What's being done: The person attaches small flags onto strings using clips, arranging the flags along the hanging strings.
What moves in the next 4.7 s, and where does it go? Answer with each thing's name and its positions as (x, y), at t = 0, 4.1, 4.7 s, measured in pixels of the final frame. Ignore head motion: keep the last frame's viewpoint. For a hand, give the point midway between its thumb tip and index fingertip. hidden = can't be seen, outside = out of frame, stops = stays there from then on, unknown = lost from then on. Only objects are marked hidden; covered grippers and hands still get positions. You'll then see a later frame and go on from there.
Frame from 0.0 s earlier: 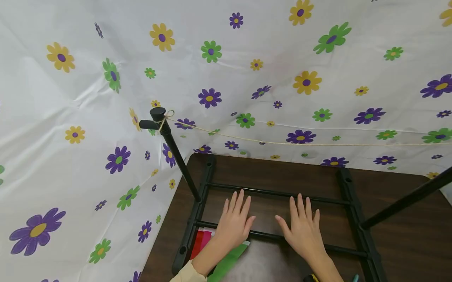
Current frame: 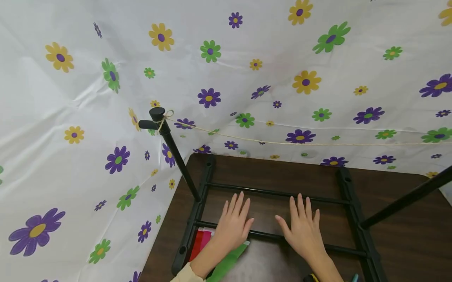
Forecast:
green flag: (230, 261) (249, 241) (252, 232)
red clip: hidden (341, 257) (351, 243)
left hand: (254, 211) (247, 232) (248, 224)
right hand: (288, 208) (350, 265) (360, 247)

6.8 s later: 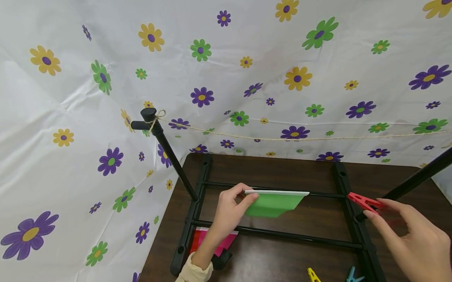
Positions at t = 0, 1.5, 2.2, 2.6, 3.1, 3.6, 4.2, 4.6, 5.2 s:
green flag: (275, 203) (290, 189) (301, 183) (311, 181) (314, 178) (317, 175) (322, 173) (328, 167) (342, 160)
red clip: (365, 202) (389, 197) (399, 194) (408, 192) (408, 187) (409, 179) (413, 171) (417, 165) (407, 155)
left hand: (260, 196) (276, 181) (287, 172) (296, 168) (299, 166) (298, 160) (300, 158) (303, 156) (318, 157)
right hand: (381, 207) (409, 198) (418, 194) (425, 193) (429, 188) (433, 182) (437, 175) (442, 168) (433, 155)

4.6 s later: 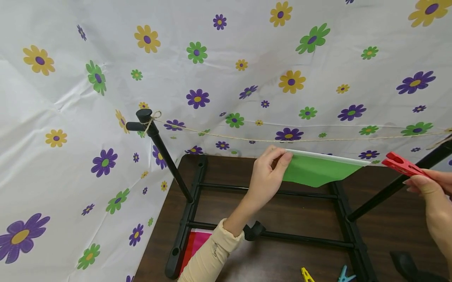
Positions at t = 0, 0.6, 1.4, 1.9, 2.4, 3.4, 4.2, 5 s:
green flag: (321, 168) (334, 161) (338, 160) (342, 154) (348, 152) (352, 153) (346, 151) (351, 156)
red clip: (404, 166) (394, 156) (385, 148) (377, 142) (379, 139) (377, 140) stops
left hand: (296, 158) (310, 158) (317, 156) (321, 153) (328, 150) (336, 147) (338, 148) (329, 147)
right hand: (427, 169) (418, 157) (414, 149) (405, 141) (405, 136) (398, 139) (387, 133) (397, 124)

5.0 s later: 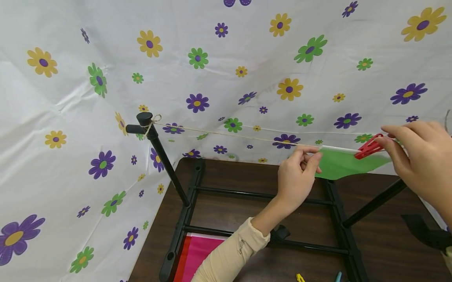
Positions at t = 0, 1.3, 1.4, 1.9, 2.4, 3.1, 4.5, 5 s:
green flag: (346, 163) (356, 167) stops
left hand: (325, 154) (284, 163) (281, 164) (266, 171) (258, 184) (250, 201) (228, 237) (221, 245)
right hand: (390, 133) (420, 149) (419, 153) (407, 170) (383, 187) (332, 205) (312, 246) (308, 260)

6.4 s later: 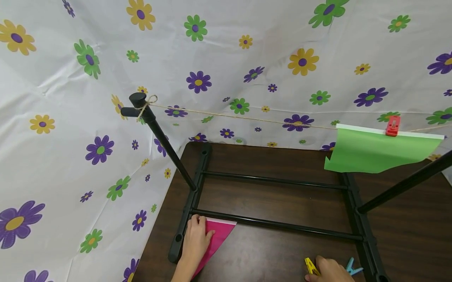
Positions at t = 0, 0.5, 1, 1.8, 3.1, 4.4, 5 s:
pink flag: (216, 236) (216, 239) (217, 239) (219, 241) (228, 238) (223, 219) (240, 223)
yellow clip: hidden hidden (312, 262) (314, 250) (321, 235) (322, 239) (327, 235)
left hand: (212, 229) (213, 228) (212, 230) (218, 232) (229, 231) (220, 221) (229, 213)

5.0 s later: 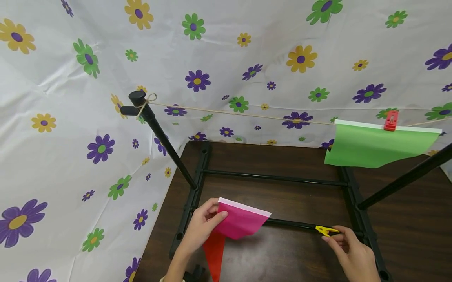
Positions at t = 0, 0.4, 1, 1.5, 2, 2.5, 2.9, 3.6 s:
pink flag: (240, 219) (242, 216) (244, 214) (247, 211) (249, 207) (243, 206) (243, 208) (242, 211)
left hand: (230, 210) (232, 204) (233, 206) (236, 204) (236, 199) (233, 199) (234, 201) (236, 201)

